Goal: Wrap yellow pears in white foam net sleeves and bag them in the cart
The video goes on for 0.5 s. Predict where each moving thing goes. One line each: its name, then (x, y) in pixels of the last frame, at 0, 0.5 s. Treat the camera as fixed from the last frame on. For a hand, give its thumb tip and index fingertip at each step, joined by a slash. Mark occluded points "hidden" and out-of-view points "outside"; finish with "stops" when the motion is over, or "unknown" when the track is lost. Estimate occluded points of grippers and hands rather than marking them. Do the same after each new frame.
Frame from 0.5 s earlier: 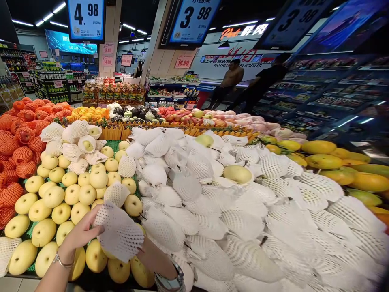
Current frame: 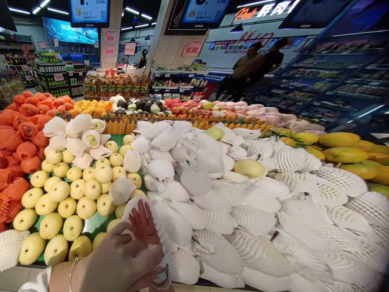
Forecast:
white foam net sleeve: (146, 231) (162, 253)
left hand: (161, 273)/(164, 257) (162, 278)/(168, 265)
right hand: (142, 222)/(135, 204) (155, 256)/(139, 245)

